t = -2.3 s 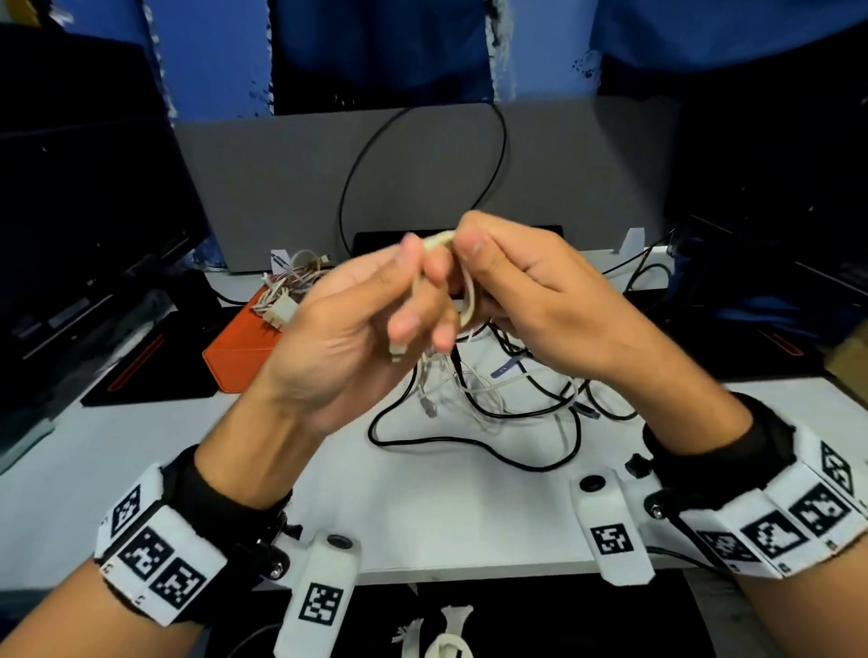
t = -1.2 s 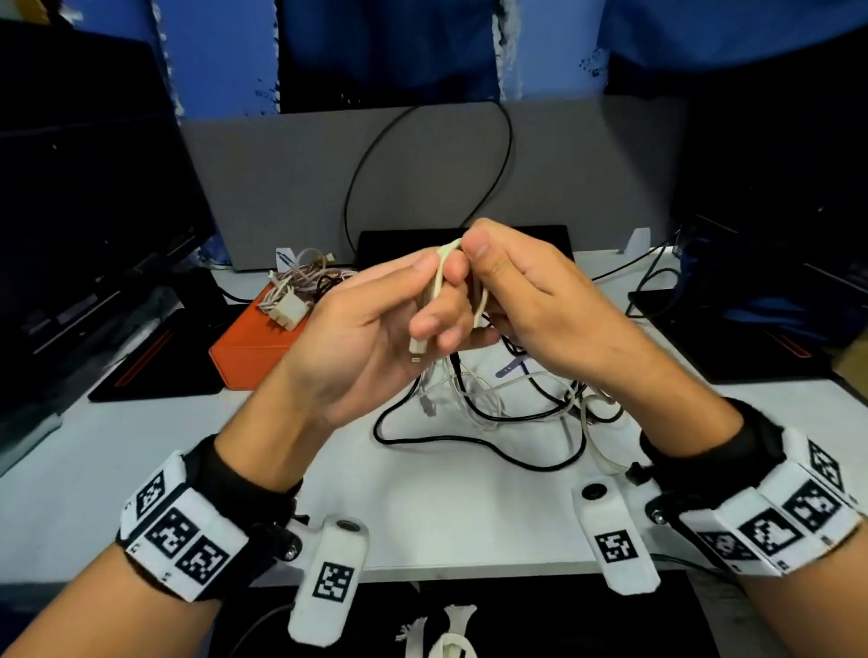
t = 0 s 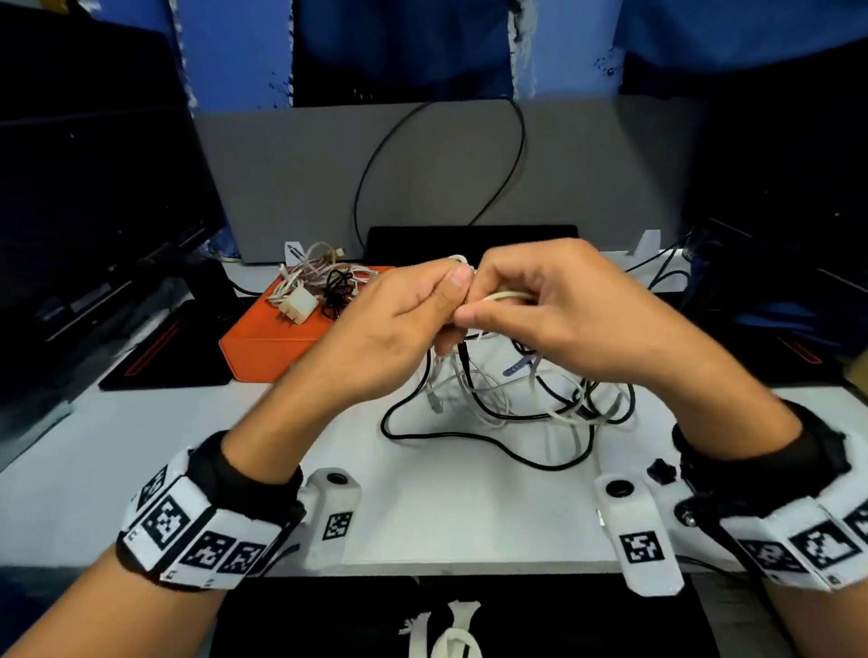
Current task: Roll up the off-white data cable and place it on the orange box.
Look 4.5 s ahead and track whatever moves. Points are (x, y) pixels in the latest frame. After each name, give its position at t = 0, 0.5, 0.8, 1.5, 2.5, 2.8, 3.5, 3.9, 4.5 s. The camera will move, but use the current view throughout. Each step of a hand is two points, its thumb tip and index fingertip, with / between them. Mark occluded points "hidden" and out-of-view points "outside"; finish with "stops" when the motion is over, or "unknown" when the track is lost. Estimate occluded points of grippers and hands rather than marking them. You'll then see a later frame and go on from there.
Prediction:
off-white USB data cable: (472, 290) (471, 308) (484, 318) (438, 266) (408, 219) (435, 262) (453, 257) (467, 256) (473, 332)
left hand: (465, 268)/(451, 326) (468, 279)/(499, 317) (484, 271)/(504, 326) (445, 258)/(439, 294) (384, 193)/(438, 214) (458, 268)/(450, 300) (424, 235)/(449, 271) (441, 240)/(465, 274) (458, 277)/(479, 297)
right hand: (452, 319)/(475, 329) (486, 224)/(489, 301) (496, 219)/(504, 305) (439, 320)/(453, 343) (465, 265)/(429, 262) (433, 340)/(461, 367) (470, 239)/(458, 290) (485, 221)/(479, 271) (472, 285)/(483, 311)

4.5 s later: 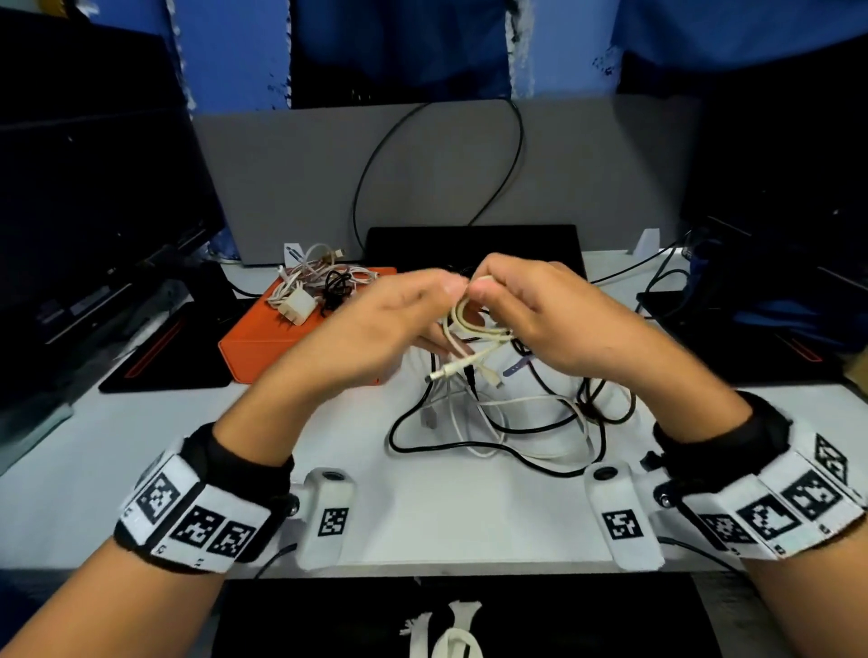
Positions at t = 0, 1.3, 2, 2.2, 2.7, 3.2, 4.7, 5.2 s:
off-white USB data cable: (471, 332) (466, 265) (451, 298) (472, 289) (453, 261) (443, 252) (440, 233) (435, 271)
left hand: (455, 277)/(476, 297) (446, 261)/(444, 263) (446, 295)/(473, 262) (467, 276)/(486, 290) (439, 250)/(448, 249) (422, 248)/(425, 186) (423, 230)/(432, 205) (466, 272)/(437, 200)
right hand: (469, 286)/(481, 312) (478, 252)/(497, 278) (453, 272)/(457, 314) (468, 257)/(491, 299) (467, 272)/(460, 277) (460, 301)/(471, 319) (483, 247)/(440, 247) (466, 271)/(440, 289)

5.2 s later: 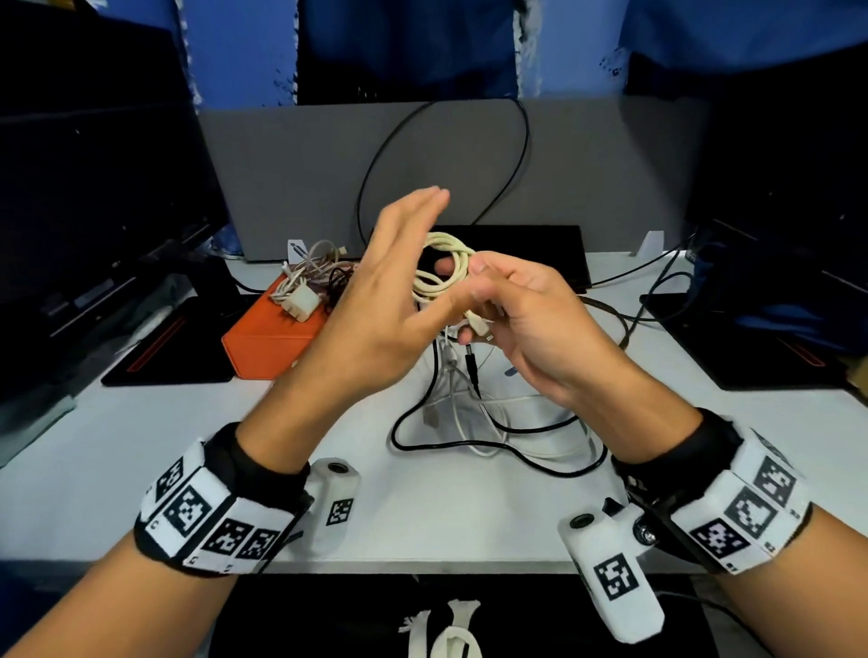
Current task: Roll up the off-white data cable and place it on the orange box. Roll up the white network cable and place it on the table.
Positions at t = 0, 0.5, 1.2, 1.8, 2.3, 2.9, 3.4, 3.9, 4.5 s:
off-white USB data cable: (442, 269) (440, 278) (431, 257) (269, 303) (282, 301) (299, 291) stops
white network cable: (481, 402) (481, 402) (481, 402) (481, 402) (481, 402) (506, 394) (479, 193) (535, 204) (446, 254)
black power cable: (536, 414) (536, 414) (536, 414) (536, 414) (536, 414) (550, 368) (559, 364) stops
left hand: (473, 270)/(444, 198) (467, 309)/(454, 228) (398, 250)/(410, 228) (248, 291)/(260, 287) (261, 299)/(266, 299) (493, 372)/(496, 342) (453, 195)/(453, 227) (513, 194)/(502, 230) (394, 167)/(411, 192)
right hand: (473, 270)/(446, 288) (471, 276)/(465, 308) (466, 272)/(440, 279) (455, 386)/(441, 367) (460, 394)/(446, 367) (520, 286)/(511, 287) (596, 236)/(604, 223) (554, 198)/(543, 201) (814, 156)/(812, 141)

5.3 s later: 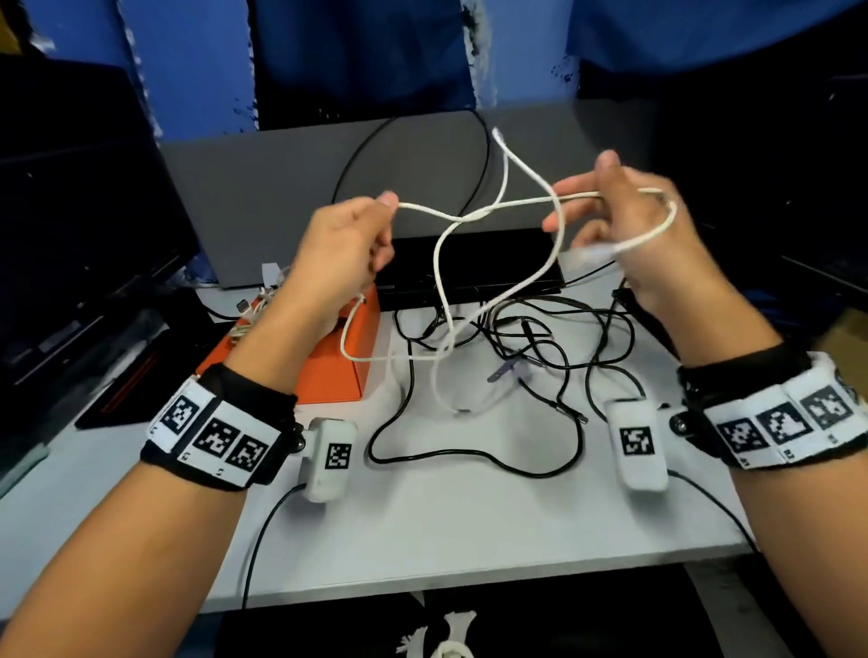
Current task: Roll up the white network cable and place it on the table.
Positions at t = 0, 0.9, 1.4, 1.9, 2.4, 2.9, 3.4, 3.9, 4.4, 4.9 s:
white network cable: (475, 237) (572, 251) (511, 231) (487, 234) (690, 201) (458, 145) (461, 127) (504, 88) (510, 170) (507, 156)
left hand: (393, 197)/(388, 243) (533, 304)/(516, 293) (427, 250)/(458, 272) (330, 186)/(363, 220) (482, 161)/(457, 244) (246, 50)/(285, 117) (136, 94)/(169, 130) (375, 100)/(384, 165) (488, 257)/(471, 259) (423, 285)/(442, 303)
right hand: (612, 152)/(561, 190) (712, 41)/(699, 35) (753, 90)/(737, 91) (694, 206)/(661, 195) (476, 224)/(473, 144) (631, 208)/(617, 212) (706, 115)/(731, 186) (611, 134)/(697, 2) (607, 105)/(555, 160) (709, 128)/(755, 76)

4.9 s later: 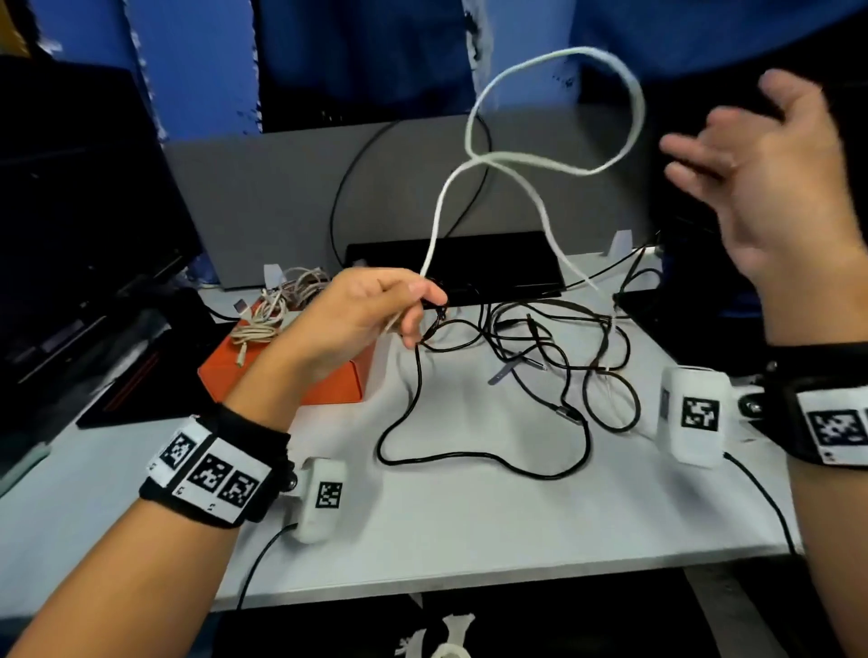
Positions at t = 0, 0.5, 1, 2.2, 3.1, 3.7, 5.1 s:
white network cable: (509, 160) (484, 227) (467, 195) (449, 278) (412, 310) (387, 289) (433, 256)
left hand: (424, 287)/(443, 306) (424, 249)/(426, 295) (380, 262)/(403, 274) (411, 272)/(435, 316) (403, 271)/(433, 259) (365, 244)/(396, 247) (395, 249)/(416, 235)
right hand: (708, 134)/(754, 83) (437, 265)/(414, 242) (514, 205)/(517, 220) (460, 244)/(472, 298) (419, 357)/(452, 376) (427, 360)/(437, 377) (462, 225)/(449, 271)

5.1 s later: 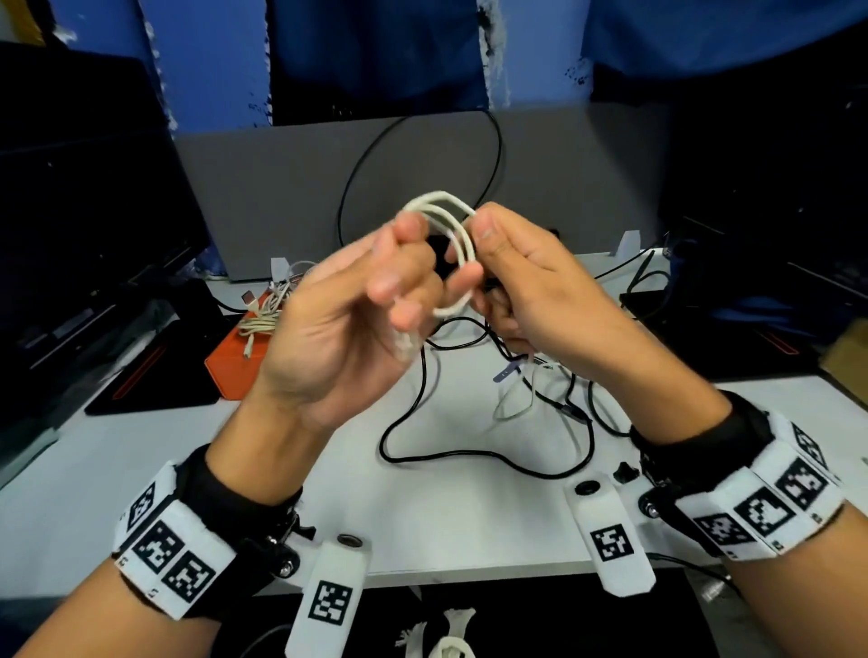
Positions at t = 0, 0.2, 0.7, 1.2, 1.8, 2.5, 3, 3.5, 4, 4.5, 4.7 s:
white network cable: (445, 251) (367, 242) (434, 323) (440, 377) (458, 300) (406, 262) (443, 284) (444, 276) (444, 277) (384, 258) (410, 281)
left hand: (408, 243)/(429, 229) (336, 208)/(381, 189) (442, 318)/(462, 343) (436, 353)/(468, 380) (438, 282)/(450, 311) (415, 247)/(430, 227) (432, 289)/(458, 316) (431, 251)/(446, 295) (417, 234)/(455, 258) (406, 249)/(447, 246) (437, 291)/(456, 318)
right hand: (474, 220)/(459, 266) (421, 327)/(408, 330) (438, 300)/(470, 294) (435, 309)/(416, 311) (468, 218)/(488, 271) (427, 350)/(451, 373) (458, 233)/(450, 267) (455, 229)/(458, 280) (468, 221)/(445, 250) (428, 352)/(463, 373) (422, 333)/(455, 334)

